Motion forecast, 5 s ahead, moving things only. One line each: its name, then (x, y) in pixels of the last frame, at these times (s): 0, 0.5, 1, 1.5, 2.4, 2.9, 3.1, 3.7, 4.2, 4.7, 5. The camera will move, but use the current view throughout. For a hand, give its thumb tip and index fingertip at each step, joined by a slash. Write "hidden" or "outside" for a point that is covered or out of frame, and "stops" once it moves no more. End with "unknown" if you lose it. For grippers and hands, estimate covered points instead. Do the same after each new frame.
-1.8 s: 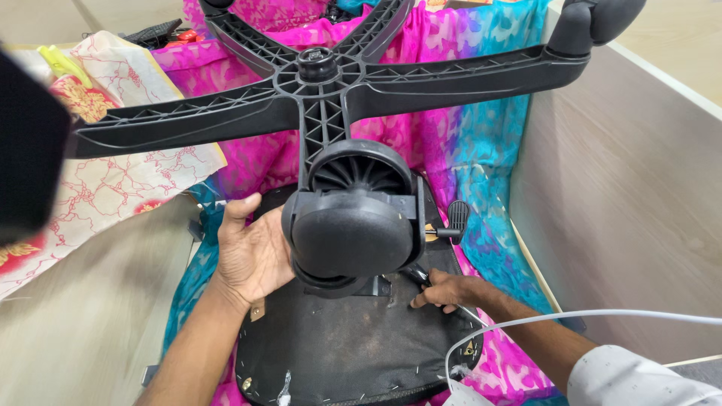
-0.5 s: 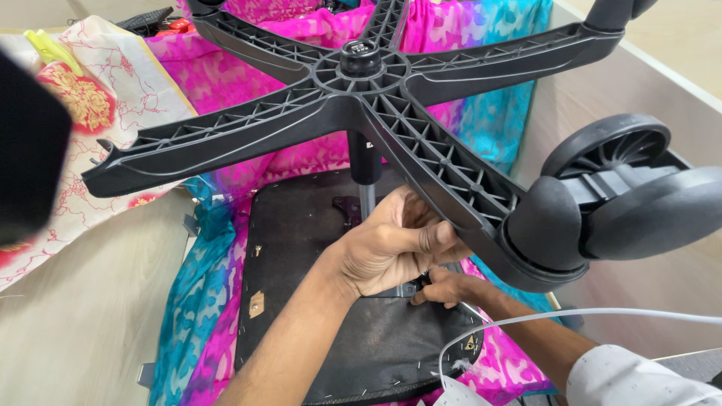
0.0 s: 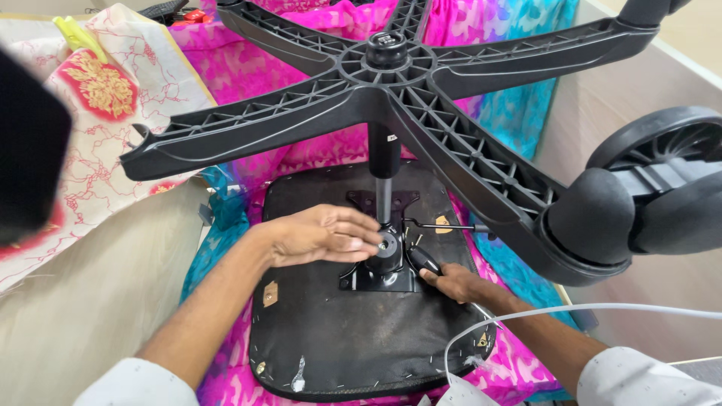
black-handled screwdriver: (453, 286) (431, 298) (397, 303) (329, 268) (298, 253) (283, 248) (286, 249) (291, 251) (288, 255) (277, 264) (274, 262)
left hand: (357, 245)/(374, 229) (269, 299)/(271, 285) (279, 300)/(278, 285) (278, 297)/(285, 283) (279, 293)/(285, 286) (273, 285)/(274, 274) (276, 284)/(275, 274) (283, 291)/(278, 279) (282, 297)/(278, 288) (282, 295)/(275, 289) (286, 293)/(279, 290)
right hand: (420, 271)/(436, 280) (409, 277)/(434, 290) (370, 301)/(395, 309) (323, 254)/(322, 208) (312, 240)/(299, 220) (297, 234)/(283, 215) (294, 235)/(279, 217) (303, 240)/(285, 225) (289, 244)/(274, 223) (270, 259)/(268, 236) (266, 258)/(262, 232)

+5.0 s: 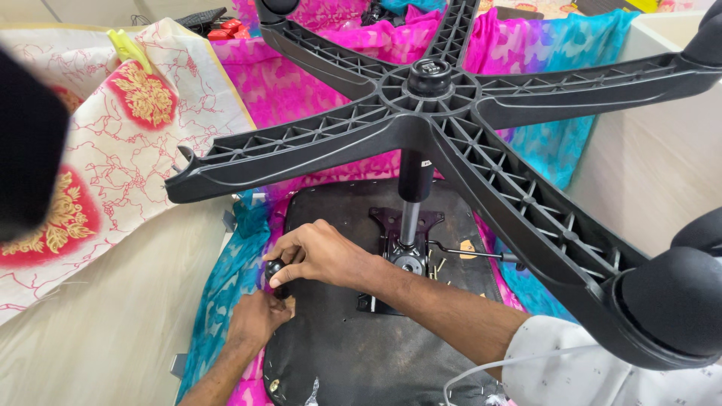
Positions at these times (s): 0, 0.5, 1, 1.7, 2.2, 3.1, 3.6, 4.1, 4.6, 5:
left hand: (288, 314)/(280, 310) (293, 303)/(279, 305) (287, 308)/(276, 306) (289, 309)/(273, 312) (289, 302)/(277, 307) (281, 292)/(287, 277) (286, 294)/(284, 281) (275, 287)/(289, 262) (279, 290)/(278, 259) (273, 289)/(281, 260)
right hand: (274, 287)/(269, 257) (261, 297)/(262, 267) (266, 287)/(267, 260) (270, 280)/(277, 271) (263, 284)/(275, 272) (266, 281)/(271, 259) (284, 274)/(280, 258) (304, 282)/(261, 270) (272, 272)/(265, 250) (283, 271)/(247, 251)

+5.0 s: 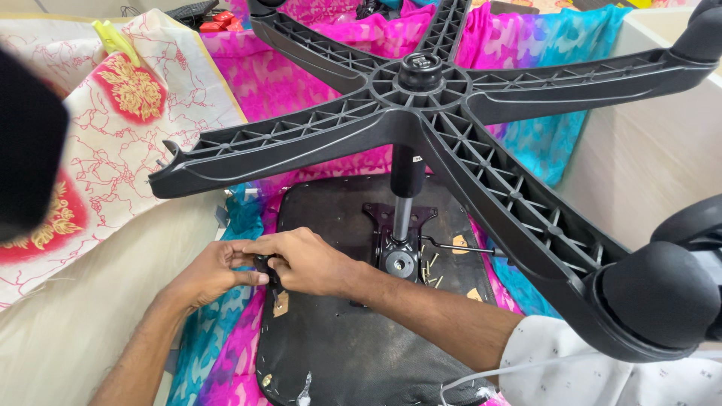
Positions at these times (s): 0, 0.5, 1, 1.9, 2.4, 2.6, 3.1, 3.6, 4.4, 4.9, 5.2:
right hand: (274, 265)/(238, 245) (269, 260)/(256, 251) (257, 264)/(252, 250) (258, 265)/(244, 256) (252, 279)/(253, 254) (258, 271)/(244, 254) (251, 268)/(261, 243) (261, 266)/(245, 248) (252, 271)/(251, 246) (263, 279)/(250, 254) (253, 266)/(250, 245)

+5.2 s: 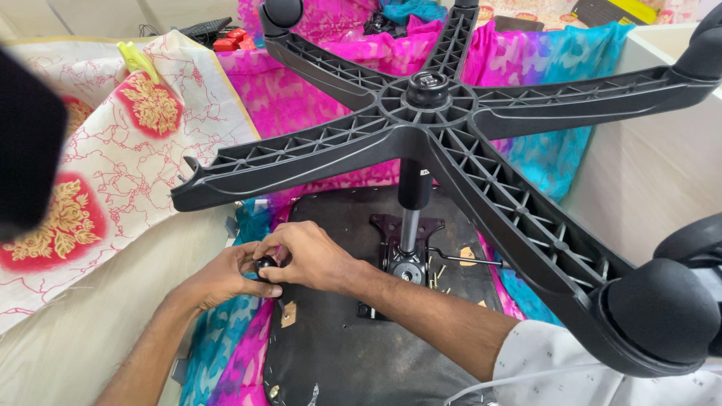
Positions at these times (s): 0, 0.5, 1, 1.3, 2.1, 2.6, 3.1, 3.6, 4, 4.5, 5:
left hand: (276, 296)/(283, 257) (273, 298)/(282, 263) (273, 301)/(276, 270) (274, 298)/(277, 273) (271, 299)/(281, 264) (275, 295)/(278, 265) (276, 294)/(279, 257) (281, 299)/(281, 264) (272, 297)/(272, 263) (274, 293)/(284, 262) (277, 292)/(282, 261)
right hand: (263, 276)/(260, 255) (262, 280)/(260, 260) (261, 287)/(251, 272) (263, 276)/(256, 259) (266, 281)/(255, 262) (262, 270)/(253, 259) (266, 279)/(255, 260) (265, 285)/(258, 269) (269, 285)/(259, 263) stops

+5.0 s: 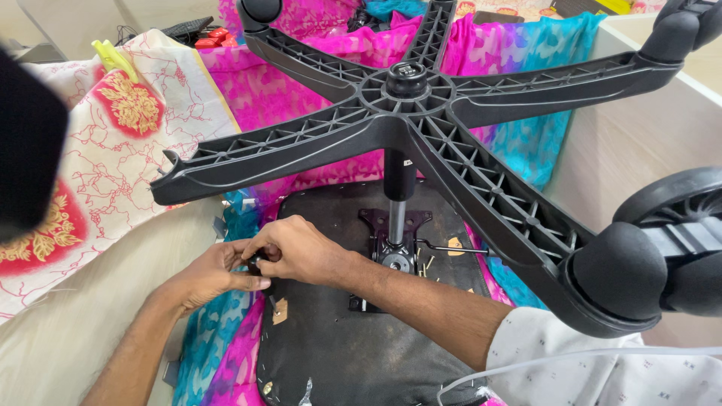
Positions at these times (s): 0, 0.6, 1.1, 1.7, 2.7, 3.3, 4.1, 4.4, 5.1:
right hand: (260, 268)/(247, 252) (266, 272)/(259, 252) (265, 281)/(261, 257) (255, 270)/(251, 254) (252, 270)/(255, 248) (256, 272)/(251, 261) (267, 268)/(266, 259) (270, 270)/(270, 252) (258, 273)/(242, 256)

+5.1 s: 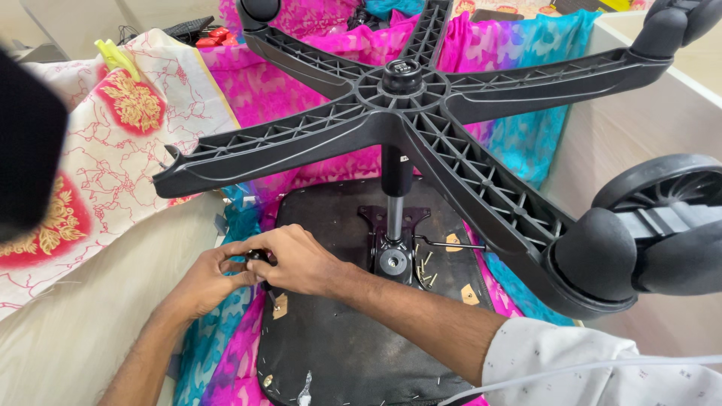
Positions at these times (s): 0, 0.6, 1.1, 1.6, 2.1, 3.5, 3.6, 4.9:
left hand: (264, 276)/(263, 246) (263, 283)/(264, 257) (262, 277)/(262, 248) (264, 281)/(265, 251) (270, 280)/(261, 257) (260, 261)/(261, 242) (261, 266)/(260, 246) (264, 273)/(259, 248)
right hand: (255, 266)/(240, 249) (255, 263)/(241, 255) (263, 257)/(248, 246) (250, 262)/(244, 246) (251, 270)/(241, 255) (255, 252)/(246, 241) (253, 256)/(254, 241) (254, 261)/(256, 244)

